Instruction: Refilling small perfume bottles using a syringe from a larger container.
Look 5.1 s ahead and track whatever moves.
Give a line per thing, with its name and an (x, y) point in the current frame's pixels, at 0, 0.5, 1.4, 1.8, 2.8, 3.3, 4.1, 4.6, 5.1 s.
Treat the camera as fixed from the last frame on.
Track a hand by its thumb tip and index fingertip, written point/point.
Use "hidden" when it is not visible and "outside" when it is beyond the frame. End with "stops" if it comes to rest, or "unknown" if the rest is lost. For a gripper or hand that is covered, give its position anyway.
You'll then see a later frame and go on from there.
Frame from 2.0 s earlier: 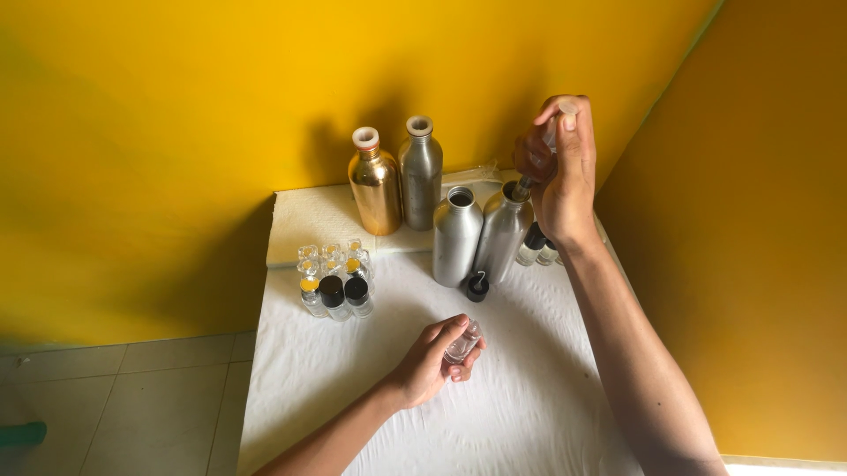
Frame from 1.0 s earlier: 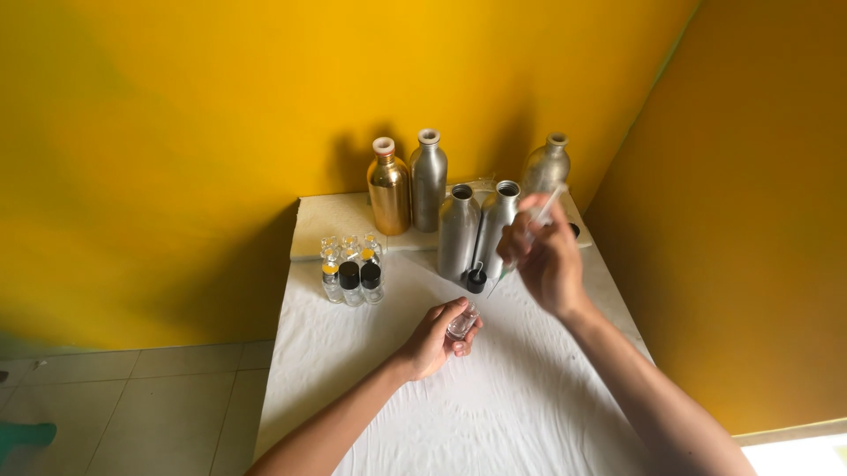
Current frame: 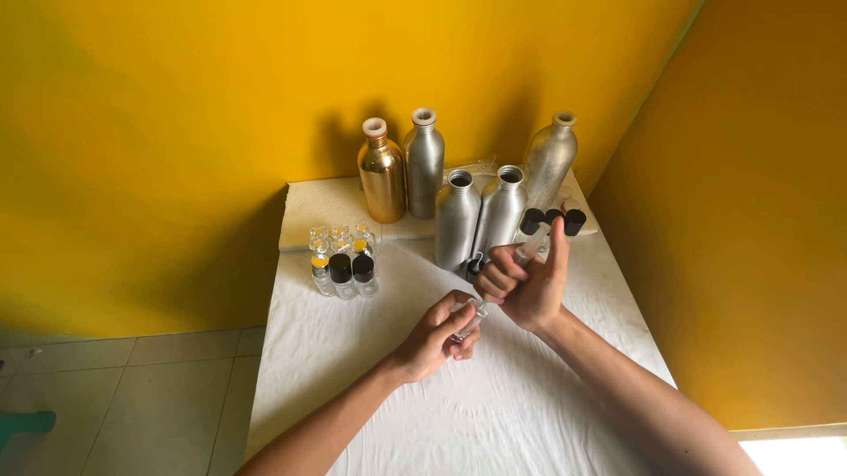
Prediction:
small clear glass perfume bottle: (467, 320) (474, 329) stops
left hand: (469, 302)/(480, 309) (471, 301)/(485, 321) (472, 302)/(490, 325) (474, 305)/(490, 329) (478, 310)/(496, 337) (477, 308)/(500, 336) (486, 317)/(489, 330) (473, 304)/(499, 333) (474, 307)/(502, 331)
right hand: (567, 222)/(530, 275) (576, 218)/(551, 267) (565, 226)/(550, 267) (561, 229)/(550, 266) (540, 239)/(527, 273) (544, 234)/(531, 273) (567, 225)/(542, 269) (569, 214)/(547, 263) (561, 222)/(550, 260)

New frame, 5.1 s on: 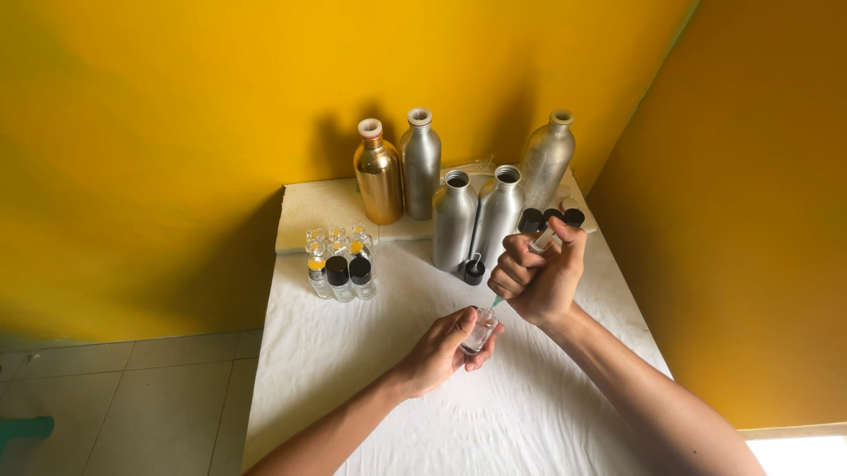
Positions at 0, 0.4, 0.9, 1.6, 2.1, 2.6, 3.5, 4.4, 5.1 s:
clear plastic syringe: (529, 257) (504, 256) (488, 254) (492, 255) (498, 254) (500, 257) (515, 264) (517, 256) (509, 264)
left hand: (471, 310)/(500, 333) (475, 316)/(476, 323) (457, 299)/(490, 317) (458, 295)/(493, 313) (461, 296)/(494, 316) (477, 313)/(490, 337) (475, 308)/(491, 328) (477, 313)/(480, 322) (472, 305)/(488, 327)
right hand: (558, 222)/(548, 261) (536, 225)/(504, 257) (501, 241)/(472, 218) (510, 224)/(480, 213) (516, 219)/(498, 218) (524, 219)/(503, 215) (555, 222)/(530, 278) (550, 218)/(531, 261) (531, 232)/(514, 270)

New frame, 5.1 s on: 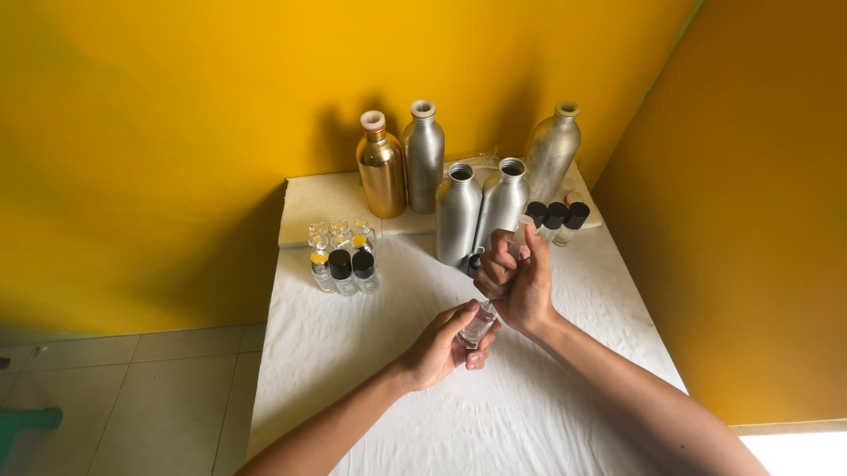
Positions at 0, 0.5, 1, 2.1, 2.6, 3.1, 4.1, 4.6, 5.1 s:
clear plastic syringe: (511, 258) (515, 257) (521, 254) (513, 269) (476, 257) (528, 219) (538, 126) stops
right hand: (534, 226)/(517, 264) (546, 223)/(523, 267) (555, 219)/(529, 267) (546, 231)/(531, 278) (486, 235)/(460, 239) (544, 211)/(521, 201) (552, 100)/(533, 107) (559, 98)/(539, 103) (560, 98)/(540, 100)

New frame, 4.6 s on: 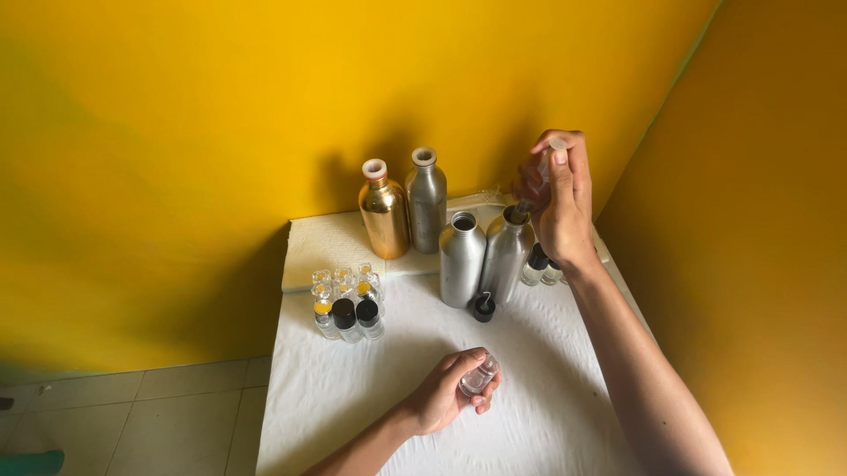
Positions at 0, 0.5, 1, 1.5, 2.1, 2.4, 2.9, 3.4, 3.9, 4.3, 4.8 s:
clear plastic syringe: (541, 175) (542, 174) (542, 176) (543, 175) (548, 173) (554, 171) (556, 170) (580, 181) (529, 291) (509, 306) (510, 310)
small clear glass perfume bottle: (479, 376) (480, 376) (479, 378) (478, 379) (480, 379) (479, 378) (480, 379) (472, 384) (467, 359) (465, 373) (463, 366)
left hand: (481, 356)/(491, 379) (482, 357)/(492, 380) (483, 358)/(493, 382) (482, 360)/(492, 384) (483, 360)/(493, 384) (484, 359)/(492, 383) (484, 361)/(492, 385) (476, 361)/(483, 385) (473, 335)/(481, 357) (473, 353)/(481, 372) (462, 351)/(470, 354)
right hand: (557, 151)/(537, 153) (558, 152)/(537, 150) (558, 152)/(536, 154) (557, 153)/(539, 150) (569, 152)/(545, 149) (577, 147)/(552, 142) (580, 147)/(558, 138) (613, 170)/(593, 148) (558, 259)/(527, 262) (537, 276)/(500, 278) (553, 274)/(515, 329)

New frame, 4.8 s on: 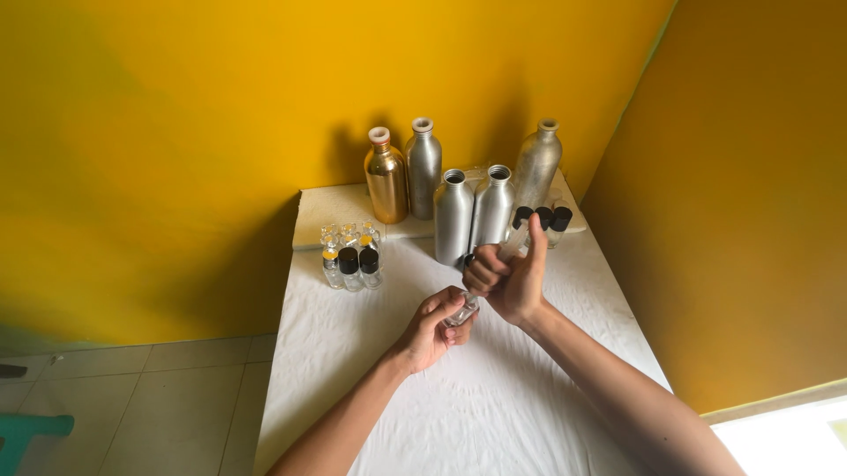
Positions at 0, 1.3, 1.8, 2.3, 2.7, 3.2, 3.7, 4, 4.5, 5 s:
left hand: (461, 296)/(467, 301) (465, 293)/(483, 327) (463, 292)/(484, 325) (463, 293)/(485, 326) (467, 292)/(484, 324) (473, 296)/(483, 313) (467, 290)/(477, 309) stops
right hand: (542, 220)/(508, 271) (541, 223)/(522, 260) (531, 233)/(513, 268) (542, 231)/(519, 270) (544, 224)/(521, 265) (549, 227)/(525, 265) (547, 205)/(522, 253) (535, 212)/(523, 251) (526, 219)/(517, 256) (507, 231)/(497, 261)

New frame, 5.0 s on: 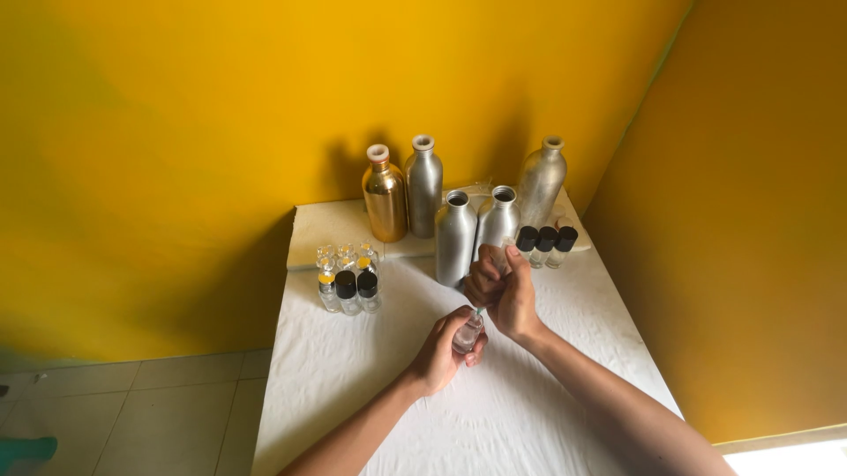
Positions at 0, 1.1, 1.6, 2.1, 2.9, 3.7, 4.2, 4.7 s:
clear plastic syringe: (498, 274) (511, 265) (515, 265) (514, 265) (517, 266) (504, 260) (508, 262) (512, 260)
left hand: (469, 313)/(476, 330) (475, 310)/(483, 334) (473, 309)/(482, 333) (473, 309)/(482, 329) (469, 307)/(481, 332) (458, 296)/(477, 337) (474, 306)/(481, 323) (466, 302)/(488, 321)
right hand: (511, 248)/(500, 279) (532, 235)/(515, 274) (541, 235)/(522, 277) (540, 236)/(520, 277) (545, 235)/(531, 271) (533, 236)/(515, 262) (529, 234)/(514, 267) (542, 227)/(520, 266)

